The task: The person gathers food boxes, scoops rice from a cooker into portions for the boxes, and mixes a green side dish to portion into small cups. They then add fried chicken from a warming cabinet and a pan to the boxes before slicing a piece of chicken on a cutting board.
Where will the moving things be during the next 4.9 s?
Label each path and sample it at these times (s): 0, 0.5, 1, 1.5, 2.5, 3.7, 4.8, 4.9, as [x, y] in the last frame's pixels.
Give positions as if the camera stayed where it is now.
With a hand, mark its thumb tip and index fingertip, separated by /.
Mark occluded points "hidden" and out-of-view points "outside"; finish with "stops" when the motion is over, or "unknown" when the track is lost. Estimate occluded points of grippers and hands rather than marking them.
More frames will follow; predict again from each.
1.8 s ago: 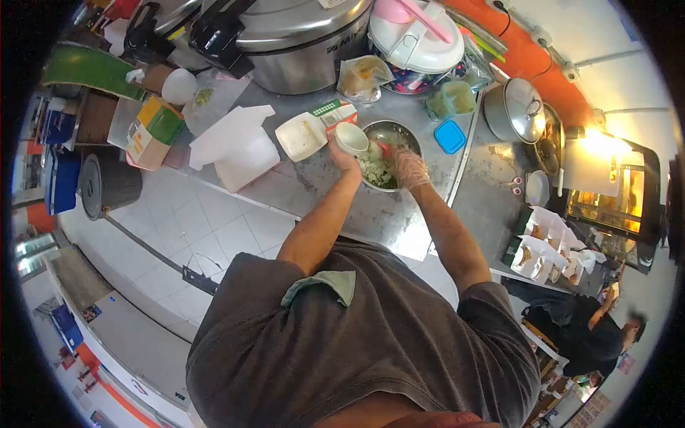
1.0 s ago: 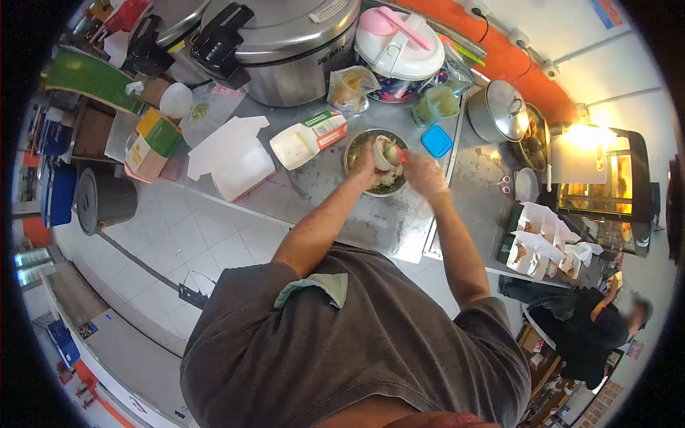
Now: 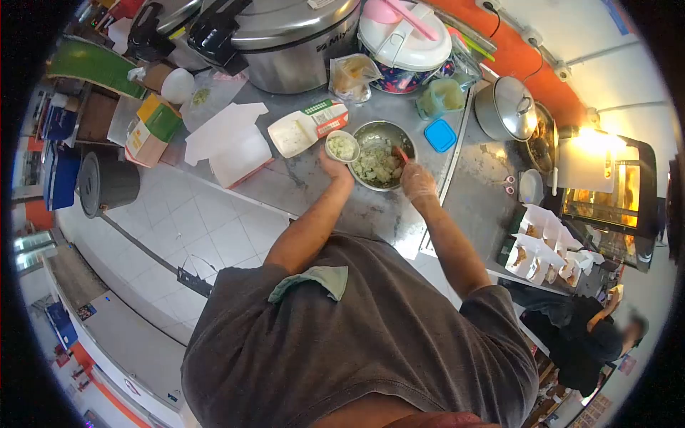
small white cup: [341, 147] [340, 142] [380, 149] [369, 156] [346, 150] [375, 164] [360, 157] [340, 149]
red rice paddle: [402, 156] [379, 167] [389, 151] [385, 161] [395, 179] [385, 171] [386, 167] [401, 161]
green rice portion: [341, 146] [340, 142] [353, 149] [367, 156] [346, 149] hidden [359, 157] [341, 149]
left hand: [319, 142]/[330, 132] [318, 137]/[330, 127] [364, 137]/[379, 137] [359, 135]/[380, 142] [326, 149]/[344, 138] [360, 151]/[373, 154] [346, 137]/[368, 140] [322, 137]/[342, 133]
right hand: [403, 171]/[405, 164] [381, 176]/[378, 174] [407, 172]/[409, 153] [393, 171]/[392, 170] [405, 188]/[408, 192] [398, 193]/[400, 174] [397, 178]/[393, 179] [406, 174]/[404, 174]

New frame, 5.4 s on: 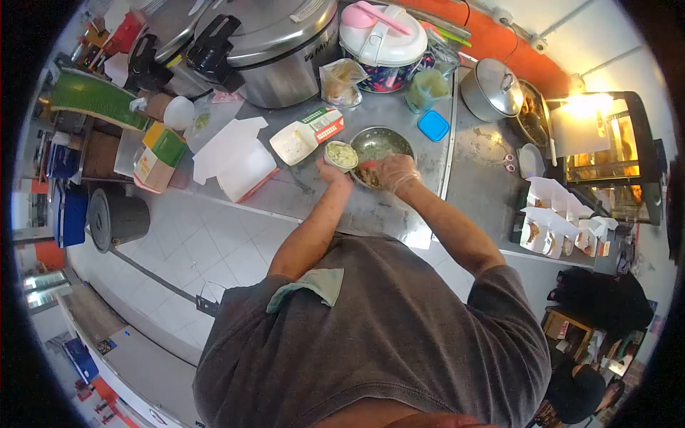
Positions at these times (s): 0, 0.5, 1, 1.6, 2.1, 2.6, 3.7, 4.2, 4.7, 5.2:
small white cup: [340, 156] [342, 161] [304, 167] [351, 166] [352, 169] hidden [210, 129] stops
red rice paddle: [370, 167] [377, 191] [345, 173] [360, 166] [350, 175] [306, 165] stops
steel mixing bowl: [380, 157] [380, 157] [380, 157] [380, 157] [380, 157] [350, 173] [328, 143] [202, 133] [213, 124] [213, 124]
white takeaway box: [241, 166] [241, 166] [241, 166] [241, 166] [241, 166] [245, 164] [246, 170] [174, 217] [186, 187] [431, 216]
green rice portion: [341, 155] [342, 159] [303, 166] [349, 167] [349, 172] hidden [237, 179] [170, 224] [175, 195] [415, 219]
left hand: [322, 154]/[334, 143] [320, 161]/[332, 148] [282, 163]/[295, 153] [331, 160]/[351, 154] [333, 159]/[352, 155] [245, 173]/[232, 161] [217, 179]/[216, 186] [158, 231]/[164, 230] [150, 198]/[159, 200] [410, 206]/[401, 208]
right hand: [387, 162]/[390, 161] [393, 200]/[397, 197] [364, 183]/[361, 183] [384, 181]/[383, 175] [373, 188]/[375, 186] [373, 173]/[382, 173] [370, 149]/[370, 151] [232, 143]/[235, 133] [261, 138]/[264, 139] [476, 293]/[470, 290]

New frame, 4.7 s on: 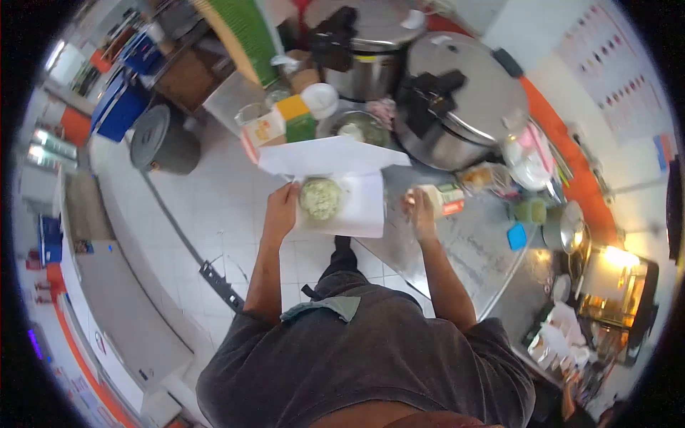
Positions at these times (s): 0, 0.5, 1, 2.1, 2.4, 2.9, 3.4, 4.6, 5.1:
white takeaway box: [338, 198] [484, 305] [529, 308] stops
green rice portion: [320, 198] [475, 305] [518, 308] stops
fried chicken piece: hidden hidden hidden hidden hidden [600, 342] [581, 266] [573, 261] [573, 261]
black stone pestle: hidden hidden hidden [590, 287] [590, 287] hidden hidden [577, 252] [579, 268]
left hand: [293, 185]/[294, 190] [480, 293]/[471, 291] [570, 340]/[572, 332] [569, 360]/[572, 352] [534, 375]/[532, 369] [486, 377]/[481, 371] [477, 352]/[472, 347] [464, 343]/[458, 340] [503, 325]/[498, 322]
right hand: [420, 193]/[413, 190] [490, 374]/[485, 370] [537, 378]/[533, 375] [609, 331]/[613, 328] [605, 317]/[609, 313] [596, 339]/[602, 343] [583, 268]/[586, 263] [579, 259]/[581, 250] [585, 267]/[588, 260]

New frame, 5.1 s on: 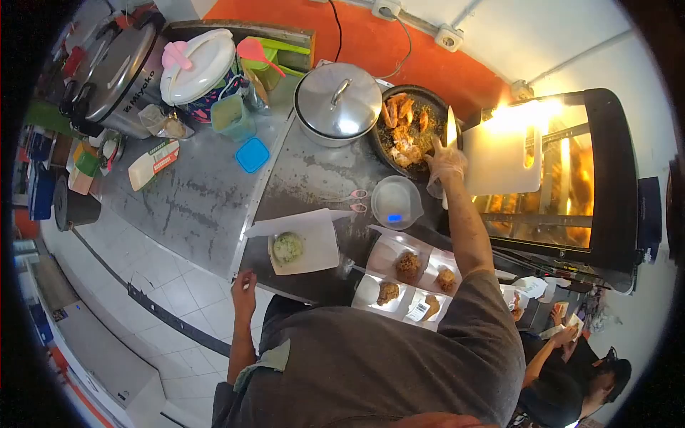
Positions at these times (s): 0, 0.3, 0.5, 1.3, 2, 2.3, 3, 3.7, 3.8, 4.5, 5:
white takeaway box: [303, 245] [304, 244] [305, 241] [306, 240] [311, 235] [298, 246] [332, 273] stops
green rice portion: [287, 247] [287, 247] [290, 248] [290, 246] [292, 245] [281, 249] [298, 259] [314, 269] stops
fried chicken piece: [406, 151] [402, 141] [398, 142] [406, 151] [379, 218] [309, 254] [341, 276] stops
black stone pestle: [433, 158] [445, 169] stops
printed order slip: [622, 292] [622, 292] [622, 292] [622, 292] [622, 292] [622, 292] [622, 292] [502, 312] [405, 297] [345, 278] [344, 281]
left hand: [253, 276]/[251, 272] [280, 257]/[272, 254] [280, 260]/[275, 258] [277, 257]/[273, 254] [280, 256]/[275, 250] [267, 256]/[267, 250] [482, 355]/[503, 341] [486, 335]/[491, 332] [409, 321]/[410, 316] [348, 296]/[353, 284] [594, 324]/[616, 322]
right hand: [432, 152]/[437, 137] [393, 146]/[405, 127] [391, 149]/[400, 130] [399, 145]/[396, 142] [370, 220]/[368, 204] [305, 254]/[312, 238] [444, 358]/[453, 344] [458, 361]/[464, 351] [457, 356]/[462, 347] [449, 343]/[453, 333] [467, 344]/[473, 332]

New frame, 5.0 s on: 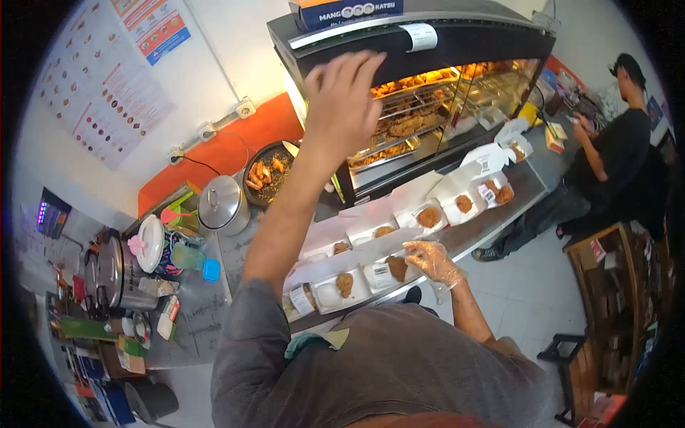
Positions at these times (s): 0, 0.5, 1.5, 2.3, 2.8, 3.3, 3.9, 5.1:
white cutting board: [313, 130] [313, 130] [313, 130] [277, 144] [203, 317] [225, 330] stops
bunch of chicken strips: [259, 175] [259, 175] [259, 175] [259, 175] [259, 175] [259, 175] [259, 173] [204, 318]
left hand: [373, 102]/[381, 64] [370, 61]/[368, 35] [275, 380]/[259, 376] [230, 373]/[224, 369] [176, 365]/[172, 362] [185, 359]/[184, 357] [214, 378]/[215, 379] [202, 367]/[203, 367]
right hand: [410, 260]/[410, 247] [457, 238]/[454, 227] [320, 280]/[329, 274] [266, 112]/[269, 103] [206, 310]/[209, 307] [242, 260]/[242, 252] [255, 165]/[261, 159] [201, 320]/[201, 315]

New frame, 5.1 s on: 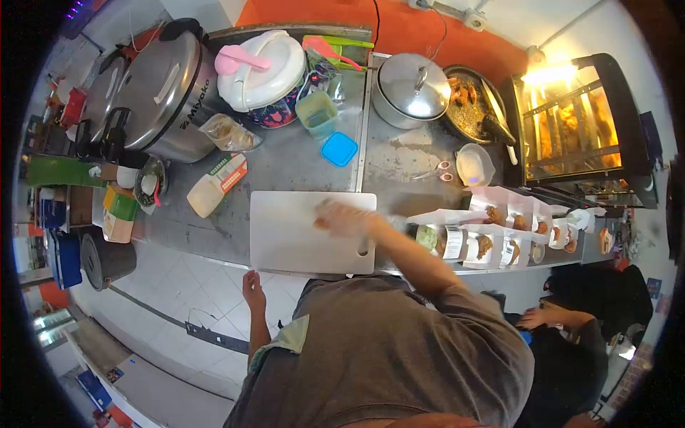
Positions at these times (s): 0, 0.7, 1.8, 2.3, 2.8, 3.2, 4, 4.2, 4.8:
bunch of chicken strips: [324, 220] [307, 238] [307, 238] [302, 239] [314, 233] [310, 236] [314, 229] stops
left hand: [255, 275]/[253, 272] [275, 309]/[272, 309] [268, 311]/[266, 309] [252, 303]/[252, 302] [265, 305]/[265, 303] [264, 305]/[263, 302] [269, 294]/[268, 291] [271, 300]/[270, 297] [287, 319]/[285, 318]
right hand: [328, 225]/[325, 216] [472, 90]/[478, 88] [316, 235]/[305, 226] [324, 227]/[321, 218] [324, 220]/[314, 209] [300, 255]/[295, 236] [316, 251]/[309, 248] [388, 177]/[388, 173] [509, 136]/[509, 132]

